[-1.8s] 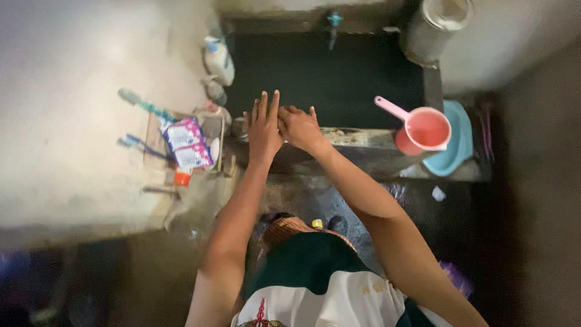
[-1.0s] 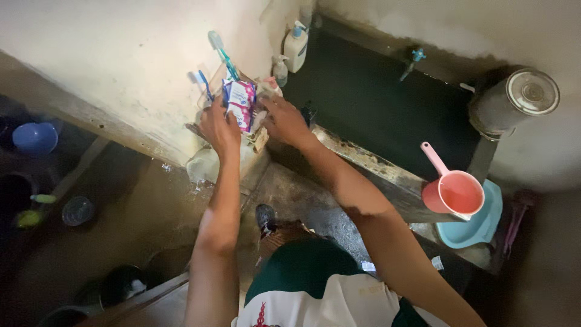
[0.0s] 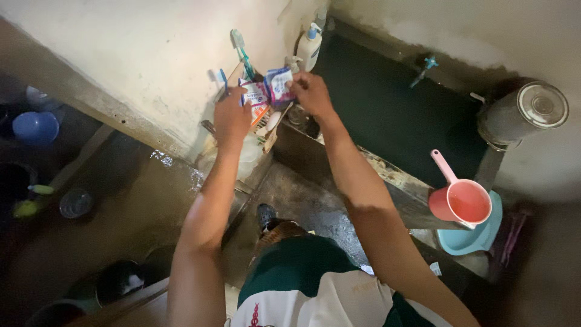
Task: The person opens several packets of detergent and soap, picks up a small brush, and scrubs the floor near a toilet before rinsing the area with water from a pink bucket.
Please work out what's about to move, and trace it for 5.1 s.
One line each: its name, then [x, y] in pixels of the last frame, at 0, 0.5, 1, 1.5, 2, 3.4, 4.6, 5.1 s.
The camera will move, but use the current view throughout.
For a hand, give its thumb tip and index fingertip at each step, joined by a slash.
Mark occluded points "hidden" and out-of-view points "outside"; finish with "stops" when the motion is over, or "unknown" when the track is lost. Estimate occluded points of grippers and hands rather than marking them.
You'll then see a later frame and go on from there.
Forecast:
small blue and white sachet: [254, 94] [255, 88] [238, 85] [262, 102] [264, 97] [308, 88] [257, 83] [262, 88]
small blue and white sachet: hidden hidden hidden hidden hidden hidden [243, 97] [239, 83]
pink, white and blue sachet pack: [280, 85] [278, 100] [266, 108] stops
left hand: [244, 99]/[242, 86] [254, 98]/[243, 79] [232, 91]/[230, 90] [254, 90]/[251, 87] [254, 92]/[244, 79] [297, 74]/[295, 75] [242, 80]/[239, 79] [247, 82]/[247, 78]
right hand: [289, 85]/[289, 86] [287, 101]/[287, 101] [261, 88]/[261, 72] [261, 87]/[259, 84] [273, 84]/[265, 75] [306, 75]/[305, 71] [253, 92]/[255, 88] [262, 91]/[257, 84]

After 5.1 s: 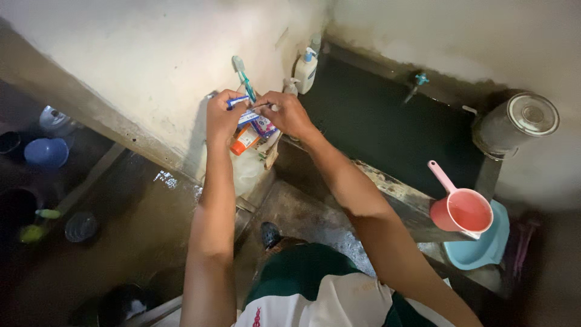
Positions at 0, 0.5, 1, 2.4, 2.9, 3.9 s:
small blue and white sachet: [261, 107] [270, 104] [278, 104] hidden hidden [292, 91]
small blue and white sachet: [240, 104] [247, 102] [250, 104] [252, 118] hidden hidden
pink, white and blue sachet pack: [264, 126] [264, 126] [264, 126] [274, 105] [276, 104] [266, 114]
left hand: [247, 103]/[247, 100] [260, 108]/[255, 99] [264, 111]/[256, 96] [257, 121]/[252, 108] [261, 105]/[268, 106] [255, 101]/[253, 99]
right hand: [261, 110]/[256, 105] [270, 112]/[269, 108] [273, 109]/[272, 105] [283, 100]/[282, 93] [284, 100]/[283, 97] [288, 104]/[295, 73]

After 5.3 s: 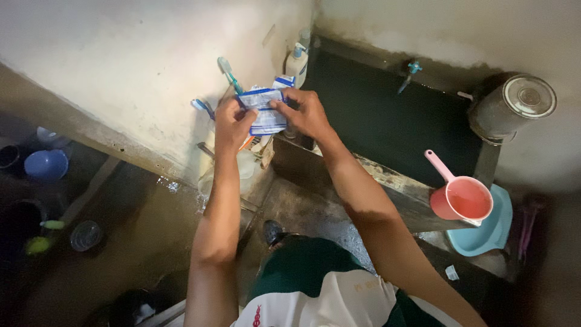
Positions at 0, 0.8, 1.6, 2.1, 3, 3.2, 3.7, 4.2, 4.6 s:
small blue and white sachet: [283, 83] [278, 84] [281, 82] [281, 87] hidden hidden [384, 283] hidden hidden
pink, white and blue sachet pack: [263, 111] [268, 127] [271, 128] [275, 129] [274, 123] [275, 120] [290, 120] [282, 125] [278, 123]
left hand: [256, 108]/[254, 102] [264, 103]/[262, 99] [266, 104]/[265, 100] [270, 112]/[270, 110] [262, 103]/[260, 104] [261, 98]/[259, 99] [277, 97]/[275, 97] [266, 100]/[270, 100] [275, 107]/[273, 105]
right hand: [274, 105]/[276, 101] [273, 103]/[274, 99] [274, 105]/[277, 99] [277, 105]/[281, 109] [354, 195]/[360, 198] [380, 222]/[385, 220] [352, 192]/[353, 173] [299, 121]/[299, 117] [285, 114]/[286, 104]

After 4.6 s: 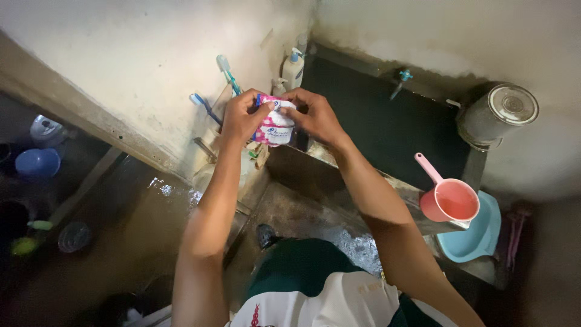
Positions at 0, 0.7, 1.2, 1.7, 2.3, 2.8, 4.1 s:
pink, white and blue sachet pack: [274, 121] [272, 122] [274, 115] [253, 102] [284, 100] [280, 91] [243, 120]
blue-edged white sachet: hidden hidden hidden [227, 94] [255, 121] [252, 121] [227, 123]
left hand: [272, 105]/[270, 104] [270, 104]/[270, 100] [266, 106]/[268, 103] [238, 88]/[237, 85] [249, 108]/[250, 98] [242, 103]/[244, 100] [226, 127]/[222, 125]
right hand: [282, 111]/[282, 103] [280, 107]/[280, 101] [275, 99]/[279, 104] [260, 101]/[260, 93] [295, 102]/[299, 97] [292, 93]/[294, 91] [253, 119]/[244, 98]

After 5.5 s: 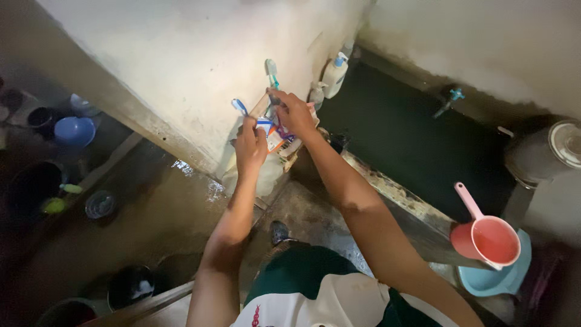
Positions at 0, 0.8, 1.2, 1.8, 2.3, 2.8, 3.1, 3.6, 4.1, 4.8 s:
small blue and white sachet: hidden hidden [266, 109] [287, 116] [367, 148] [466, 225] [501, 319] outside hidden hidden
left hand: [260, 129]/[256, 124] [260, 132]/[257, 129] [257, 132]/[253, 130] [280, 118]/[275, 108] [360, 148]/[343, 157] [441, 211]/[461, 189] [462, 250]/[488, 235] [448, 272]/[471, 265] [444, 255]/[451, 247] [425, 193]/[415, 189]
right hand: [277, 110]/[272, 92] [270, 114]/[273, 100] [272, 104]/[270, 99] [296, 113]/[295, 116] [380, 152]/[378, 150] [480, 236]/[476, 237] outside outside outside [485, 206]/[485, 203]

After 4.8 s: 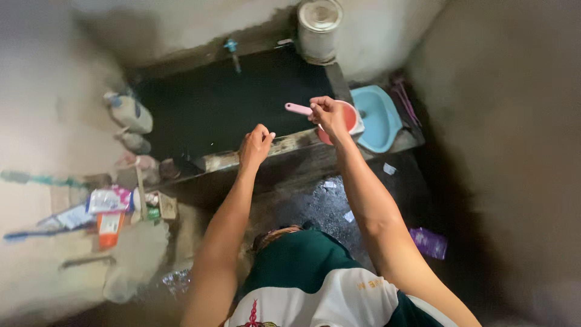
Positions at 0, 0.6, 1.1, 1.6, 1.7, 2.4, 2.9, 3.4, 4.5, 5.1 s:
left hand: [273, 133]/[265, 137] [229, 151]/[215, 144] [215, 152]/[208, 155] [202, 172]/[173, 161] [196, 182]/[160, 177] [185, 184]/[182, 193] [246, 141]/[240, 144] [268, 140]/[265, 136] [246, 298]/[253, 281] [234, 324]/[229, 321]
right hand: [312, 104]/[311, 102] [257, 113]/[256, 110] [239, 118]/[234, 110] [213, 132]/[210, 127] [197, 143]/[200, 146] [200, 139]/[206, 145] [274, 97]/[270, 95] [339, 110]/[351, 102] [343, 209]/[351, 204] [349, 231]/[354, 229]

